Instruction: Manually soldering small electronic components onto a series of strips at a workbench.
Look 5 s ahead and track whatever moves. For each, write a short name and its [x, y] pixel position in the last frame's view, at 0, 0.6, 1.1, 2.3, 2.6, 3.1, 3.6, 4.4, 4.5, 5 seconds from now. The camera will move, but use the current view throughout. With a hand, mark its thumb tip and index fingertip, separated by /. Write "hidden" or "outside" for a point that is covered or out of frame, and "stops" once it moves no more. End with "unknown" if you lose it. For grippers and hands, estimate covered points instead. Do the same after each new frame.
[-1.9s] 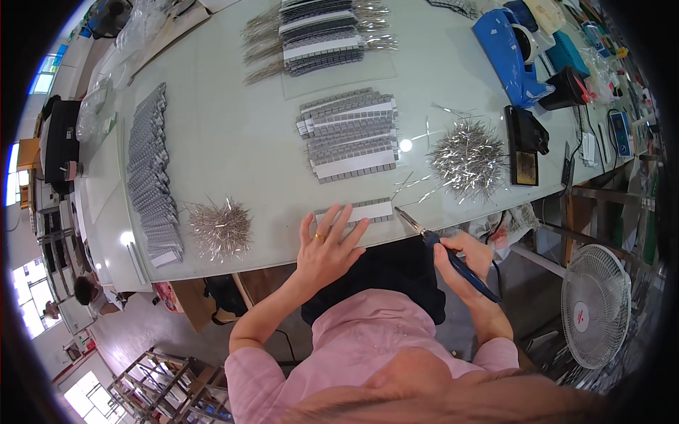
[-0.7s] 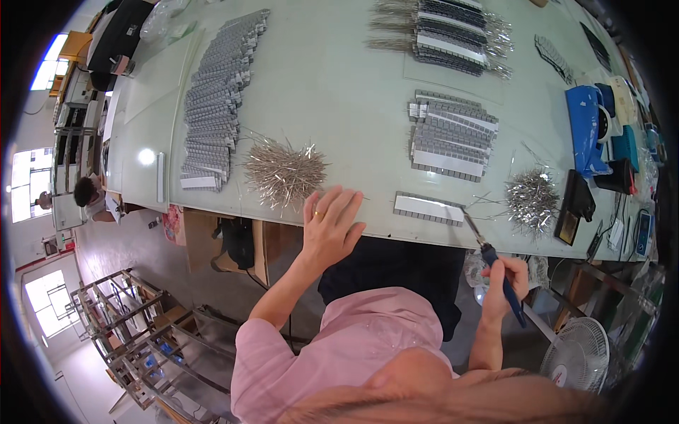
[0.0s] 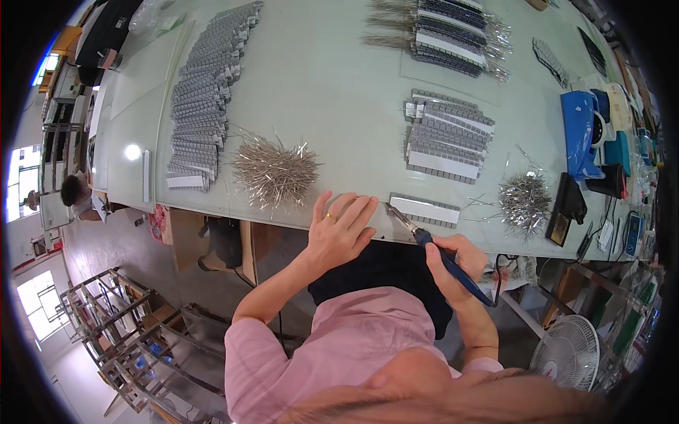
blue-handled soldering iron: [430, 243] [430, 236] [499, 241] [513, 226] [513, 226] [511, 230] [490, 253] stops
grey and white cell strip: [424, 211] [424, 211] [425, 209] [450, 50] stops
grey and white cell strip: [442, 165] [442, 165] [442, 165] [442, 165] [443, 163] [418, 196] [421, 195] [424, 196] stops
right hand: [428, 245]/[436, 241] [427, 238]/[436, 234] [510, 244]/[505, 244] [517, 230]/[518, 229] [517, 230]/[518, 228] [517, 235]/[517, 233] [492, 252]/[496, 253] [486, 246]/[491, 248] [487, 245]/[490, 247] [495, 252]/[497, 249]

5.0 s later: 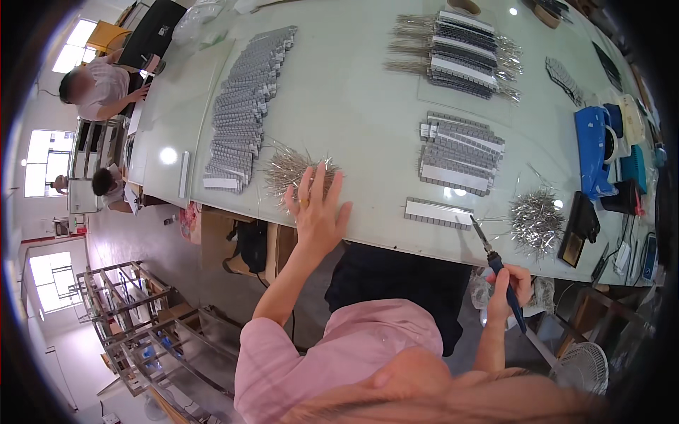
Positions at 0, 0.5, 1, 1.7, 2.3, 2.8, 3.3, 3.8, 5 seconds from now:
blue-handled soldering iron: [498, 266] [473, 261] [442, 246] [441, 239] [514, 255] [476, 242] [478, 244] [521, 250] [516, 244]
grey and white cell strip: [438, 213] [438, 213] [438, 213] [438, 213] [435, 214] [424, 222] [422, 224] [419, 251] [463, 73]
thin metal lead wire: hidden [377, 203] [386, 204] [382, 203] [374, 204] [364, 214] [363, 216] [367, 219] hidden
left hand: [347, 202]/[338, 175] [388, 234]/[388, 203] [393, 232]/[398, 205] [389, 252]/[396, 230] [435, 262]/[441, 213] [422, 256]/[430, 221] [420, 255]/[428, 225] [411, 254]/[426, 245] [443, 196]/[459, 178]
right hand: [505, 269]/[506, 267] [474, 263]/[479, 260] [444, 246]/[450, 245] [443, 239]/[449, 240] [519, 258]/[520, 258] [467, 251]/[482, 245] [463, 252]/[480, 247] [510, 257]/[527, 253] [507, 251]/[523, 250]

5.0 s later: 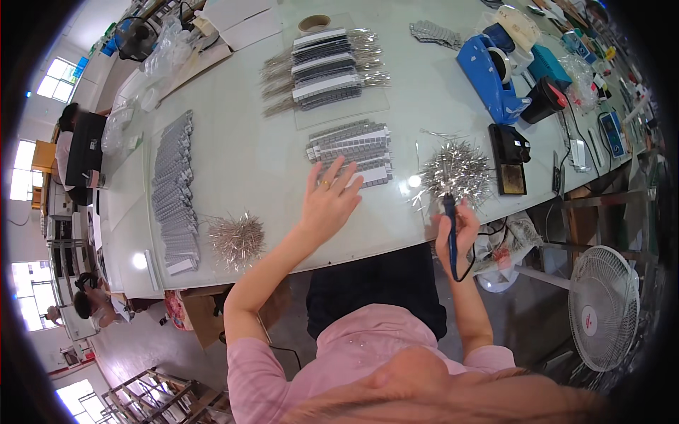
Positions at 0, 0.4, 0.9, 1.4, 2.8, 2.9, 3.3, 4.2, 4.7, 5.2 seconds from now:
blue-handled soldering iron: [449, 206] [415, 214] [432, 208] [419, 218] [432, 244] [434, 243] [436, 235] [378, 250] [366, 250] [359, 250]
grey and white cell strip: [353, 178] [355, 180] [355, 211] [354, 227] stops
left hand: [357, 200]/[361, 178] [357, 225]/[355, 194] [357, 246]/[358, 211] [356, 262]/[361, 232] [352, 261]/[354, 233] [347, 262]/[347, 233] [281, 244]/[264, 222] [321, 261]/[308, 236] unknown
right hand: [443, 217]/[458, 207] [408, 226]/[420, 217] [425, 218]/[440, 206] [407, 226]/[427, 218] [433, 244]/[436, 243] [437, 243]/[438, 239] [442, 237]/[443, 231] [384, 250]/[384, 244] [369, 252]/[369, 244] [361, 255]/[361, 246]

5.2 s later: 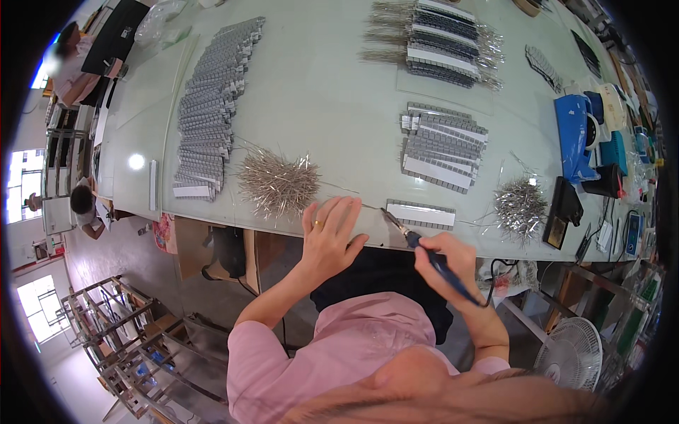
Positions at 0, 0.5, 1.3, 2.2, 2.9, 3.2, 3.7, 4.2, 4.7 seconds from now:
blue-handled soldering iron: [421, 245] [491, 228] [504, 232] [511, 223] [515, 223] [515, 225] [505, 238] [483, 265] [479, 261]
grey and white cell strip: [420, 214] [420, 214] [424, 246] [443, 62] stops
grey and white cell strip: [437, 173] [437, 173] [437, 173] [437, 173] [426, 215] [425, 217] [425, 214] stops
left hand: [362, 236]/[359, 203] [411, 266]/[422, 237] [410, 253]/[427, 241] [437, 126]/[453, 111] [410, 253]/[426, 222] [465, 247]/[475, 218] [414, 250]/[437, 226] [407, 248]/[428, 222] [408, 250]/[428, 223]
right hand: [419, 250]/[426, 243] [500, 230]/[496, 226] [509, 235]/[508, 231] [512, 228]/[516, 224] [513, 230]/[520, 224] [514, 232]/[520, 226] [505, 242]/[510, 237] [483, 268]/[490, 263] [479, 262]/[483, 257]

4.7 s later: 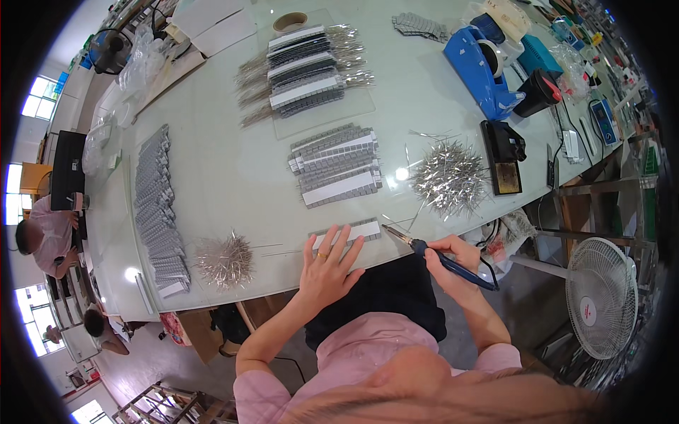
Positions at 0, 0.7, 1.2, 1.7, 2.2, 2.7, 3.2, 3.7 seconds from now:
blue-handled soldering iron: [426, 251] [447, 242] [398, 244] [365, 255] [355, 256] [354, 256] [351, 256] [408, 211]
thin metal lead wire: [280, 253] [283, 251] [286, 250] [296, 244] [298, 244] [301, 244] [295, 245] [292, 246]
left hand: [360, 269]/[362, 239] [316, 275]/[304, 248] [315, 272]/[297, 251] [320, 270]/[304, 244] unknown
right hand: [427, 252]/[430, 246] [451, 241]/[453, 236] [404, 247]/[407, 240] [366, 258]/[369, 251] [355, 259]/[359, 251] [354, 257]/[358, 251] [351, 259]/[357, 252] [407, 216]/[412, 206]

